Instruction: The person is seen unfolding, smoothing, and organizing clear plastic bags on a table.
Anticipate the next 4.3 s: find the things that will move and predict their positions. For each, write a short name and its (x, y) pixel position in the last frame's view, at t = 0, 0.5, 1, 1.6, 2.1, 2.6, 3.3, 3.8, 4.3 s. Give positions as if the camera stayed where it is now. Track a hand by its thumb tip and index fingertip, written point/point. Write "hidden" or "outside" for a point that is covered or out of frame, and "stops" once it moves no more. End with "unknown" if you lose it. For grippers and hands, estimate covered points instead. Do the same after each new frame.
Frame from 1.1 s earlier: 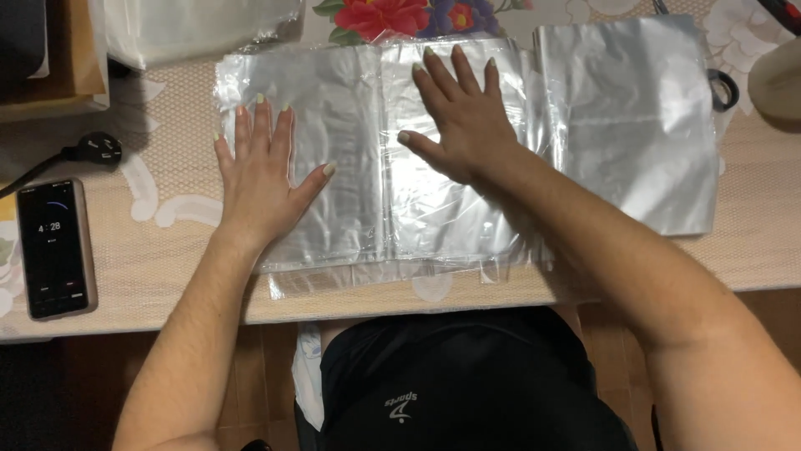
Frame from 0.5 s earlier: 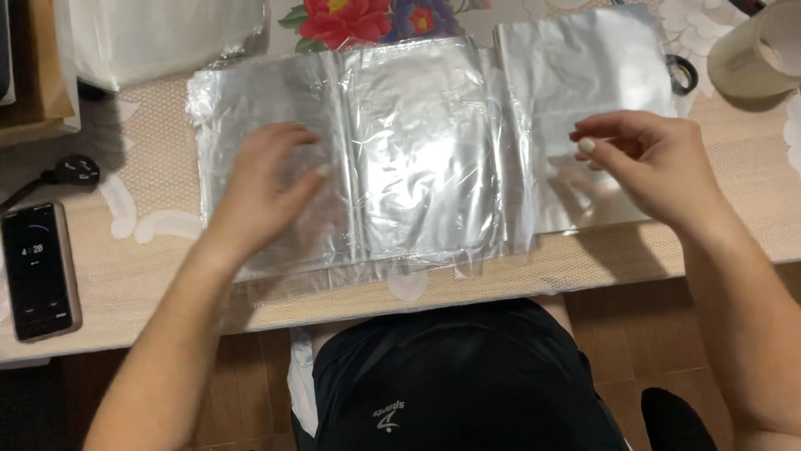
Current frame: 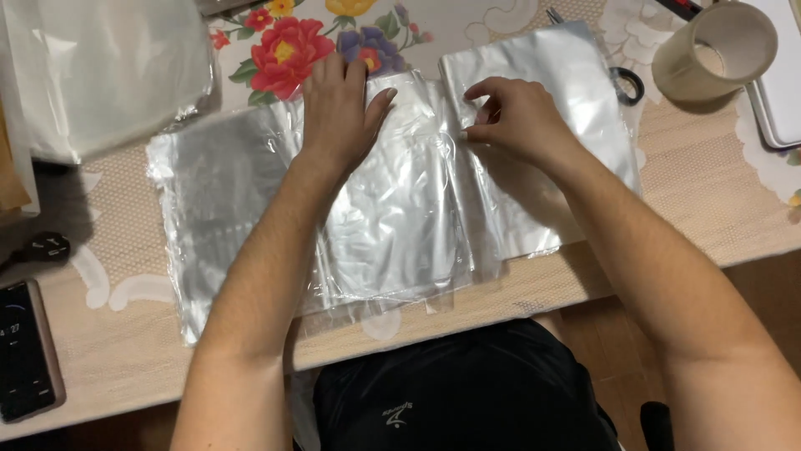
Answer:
wide unfolded bunch of clear plastic bags: (322, 207) (322, 207) (322, 207) (322, 207) (318, 211) (322, 214) (337, 218) (362, 218) (364, 206)
left hand: (391, 90)/(366, 77) (388, 88)/(362, 81) (388, 95)/(390, 47) (433, 165)/(444, 170) (413, 152)/(404, 161) (390, 150)/(400, 169) (429, 171)/(429, 186) (460, 159)/(486, 162) (417, 153)/(423, 12)
right hand: (467, 136)/(465, 103) (477, 93)/(481, 89) (495, 103)/(488, 90) (488, 103)/(487, 91) (480, 127)/(506, 72) (476, 171)/(489, 126) (427, 212)/(443, 199) (446, 181)/(463, 197) (448, 175)/(469, 202)

